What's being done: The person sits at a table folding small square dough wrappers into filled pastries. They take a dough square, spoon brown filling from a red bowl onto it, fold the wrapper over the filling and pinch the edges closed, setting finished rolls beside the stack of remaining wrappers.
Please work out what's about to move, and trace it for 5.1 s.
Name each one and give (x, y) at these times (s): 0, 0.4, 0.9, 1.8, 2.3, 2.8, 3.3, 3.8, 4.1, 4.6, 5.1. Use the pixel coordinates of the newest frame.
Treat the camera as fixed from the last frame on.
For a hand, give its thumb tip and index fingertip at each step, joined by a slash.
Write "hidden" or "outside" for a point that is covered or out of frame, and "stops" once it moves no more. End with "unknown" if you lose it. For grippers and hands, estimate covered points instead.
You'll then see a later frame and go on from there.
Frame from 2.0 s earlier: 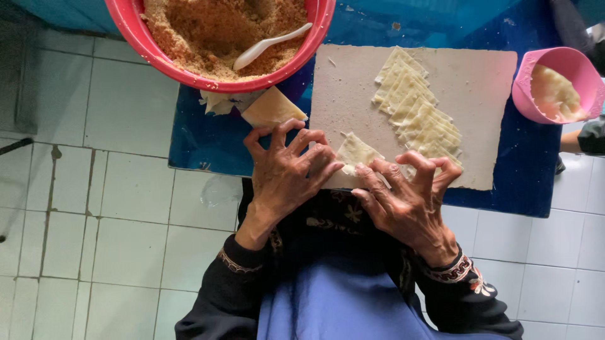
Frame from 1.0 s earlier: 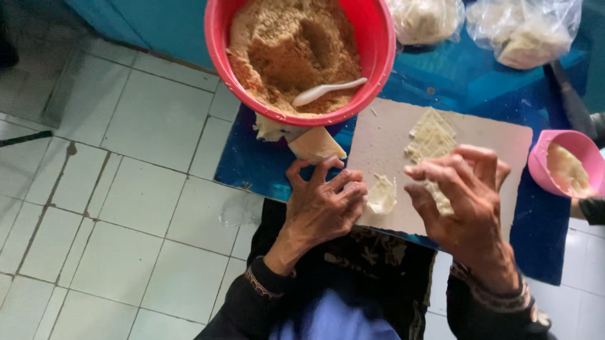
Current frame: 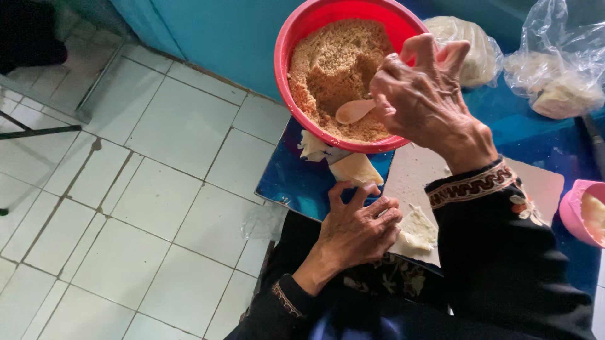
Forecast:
white plastic spoon: (364, 108) (361, 106) (356, 106) (374, 112) (425, 128) (442, 231) (440, 233) (442, 228) (460, 163) (378, 128) (378, 128)
left hand: (395, 227)/(396, 216) (395, 229)/(396, 218) (395, 227)/(396, 216) (394, 228)/(396, 216) (396, 226)/(401, 211) (404, 234)/(407, 216) (408, 232)/(414, 225) (404, 233)/(412, 232) (399, 232)/(412, 230) stops
right hand: (378, 98)/(385, 96) (399, 98)/(398, 92) (384, 103)/(386, 98) (389, 98)/(392, 104) (466, 122)/(452, 120) (481, 239)/(479, 231) (475, 249)/(477, 240) (486, 240)/(478, 231) (518, 188)/(505, 181) (445, 214)/(451, 198) (443, 243)/(451, 236)

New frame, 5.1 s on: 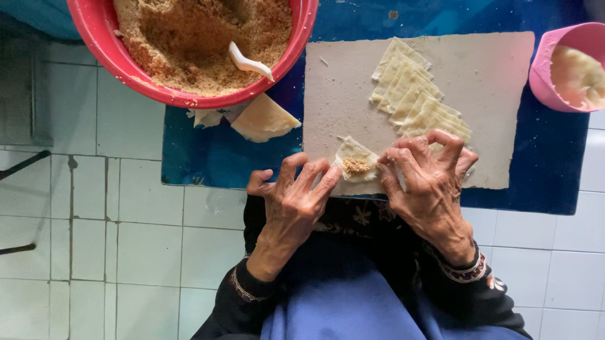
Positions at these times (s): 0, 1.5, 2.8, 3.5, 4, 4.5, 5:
small square dough wrapper: (356, 161) (354, 159) (351, 151) (351, 148) (350, 146) (350, 144) (348, 138)
left hand: (322, 178)/(337, 170) (340, 172)/(348, 164) (345, 166)/(345, 154) (339, 157)/(344, 148) (336, 158)/(344, 148) (331, 153)/(340, 139) (335, 144)/(335, 132)
right hand: (382, 170)/(386, 161) (360, 186)/(357, 161) (360, 165)/(358, 153) (365, 159)/(357, 147) (361, 151)/(359, 148) (368, 153)/(355, 142) (360, 149)/(353, 122)

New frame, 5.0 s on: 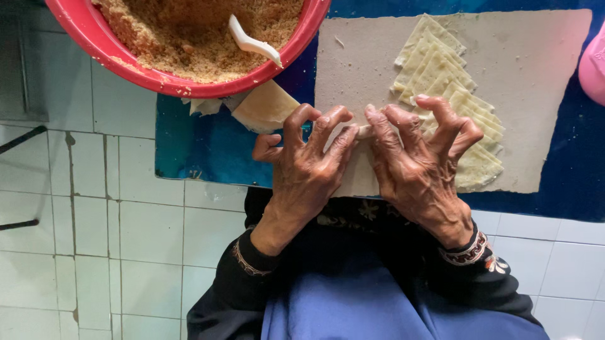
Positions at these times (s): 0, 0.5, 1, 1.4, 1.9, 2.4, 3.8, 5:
small square dough wrapper: (363, 132) (357, 119) (362, 97) (286, 76) stops
small square dough wrapper: hidden hidden hidden (468, 167) (468, 167) (468, 167) (470, 171) (534, 135)
stack of pale dough wrappers: (266, 108) (266, 108) (266, 108) (266, 108) (272, 107) (262, 103) (229, 123) (229, 123)
left hand: (349, 140)/(350, 127) (332, 135)/(328, 99) (313, 128)/(288, 102) (281, 130)/(247, 110) (281, 133)/(245, 106) (235, 123)/(243, 104) (424, 184)/(464, 163) (428, 192)/(459, 167)
right hand: (376, 146)/(371, 115) (359, 136)/(364, 97) (366, 108)/(366, 95) (312, 107)/(298, 76) (400, 210)/(401, 199) (402, 222)/(407, 213) (461, 191)/(477, 181) (572, 125)/(547, 126)

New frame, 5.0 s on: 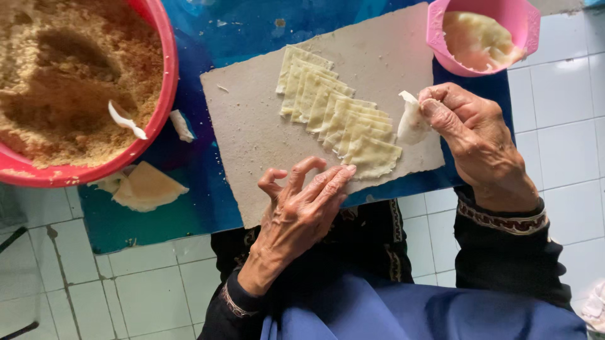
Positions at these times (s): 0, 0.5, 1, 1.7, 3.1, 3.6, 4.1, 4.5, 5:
white plastic spoon: (126, 121) (126, 121) (126, 121) (122, 116) (135, 87) (294, 144) (301, 167) (296, 176) (290, 180)
small square dough wrapper: (412, 119) (274, 179) (277, 184) stops
left hand: (340, 195)/(351, 167) (255, 195)/(245, 178) (251, 208)/(245, 195) (252, 202)/(224, 174) (251, 200)/(220, 170) (254, 205)/(226, 173) (260, 209)/(242, 195) (256, 206)/(241, 194) (254, 207)/(246, 198)
right hand: (424, 105)/(413, 110) (284, 194)/(276, 186) (306, 201)/(293, 188) (117, 130)/(94, 113) (102, 73)/(118, 74) (301, 135)/(301, 128) (315, 174)/(315, 162) (310, 191)/(305, 178) (312, 191)/(300, 182)

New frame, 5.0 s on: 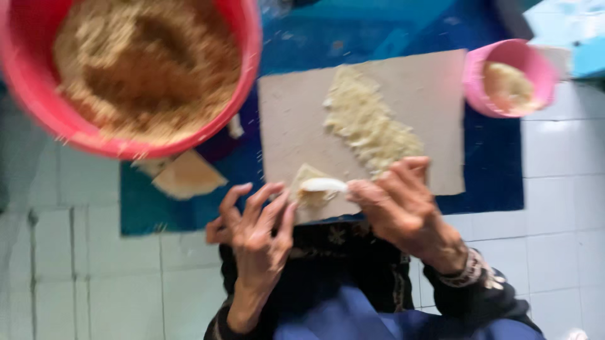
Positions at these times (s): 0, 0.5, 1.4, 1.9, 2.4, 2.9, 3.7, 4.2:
white plastic spoon: (326, 186) (326, 189) (176, 102) (194, 90) stops
small square dough wrapper: (313, 187) (313, 187) (313, 187) (313, 187) (318, 185) (312, 183) (310, 179) (309, 174)
left hand: (290, 206)/(286, 196) (292, 202)/(289, 193) (290, 202)/(289, 194) (289, 202)/(288, 195) (303, 197)/(301, 193) (302, 197)/(299, 187) (300, 196)/(302, 191) (299, 181)/(302, 178)
right hand: (356, 196)/(352, 184) (369, 205)/(365, 190) (213, 109)/(200, 96) (300, 154)/(298, 146) (340, 187)/(344, 180) (336, 194)/(322, 187) (324, 198)/(317, 186) (321, 182)/(314, 170)

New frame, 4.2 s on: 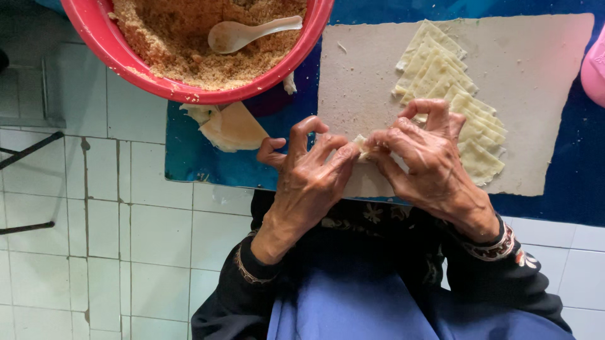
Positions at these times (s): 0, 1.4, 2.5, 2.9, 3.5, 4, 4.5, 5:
small square dough wrapper: (361, 147) (361, 147) (362, 145) (349, 136) (352, 115) (342, 93) (351, 84) (342, 131)
left hand: (351, 154)/(356, 151) (345, 157)/(351, 148) (348, 153)/(352, 141) (323, 138)/(329, 108) (313, 149)/(336, 112) (304, 131)/(302, 95) (306, 128)/(292, 94) (304, 128)/(292, 96)
right hand: (375, 158)/(370, 144) (371, 158)/(367, 148) (379, 157)/(370, 141) (345, 166)/(358, 117) (358, 135)/(353, 100) (334, 119)/(342, 64) (351, 96)/(353, 86) (359, 151)/(343, 114)

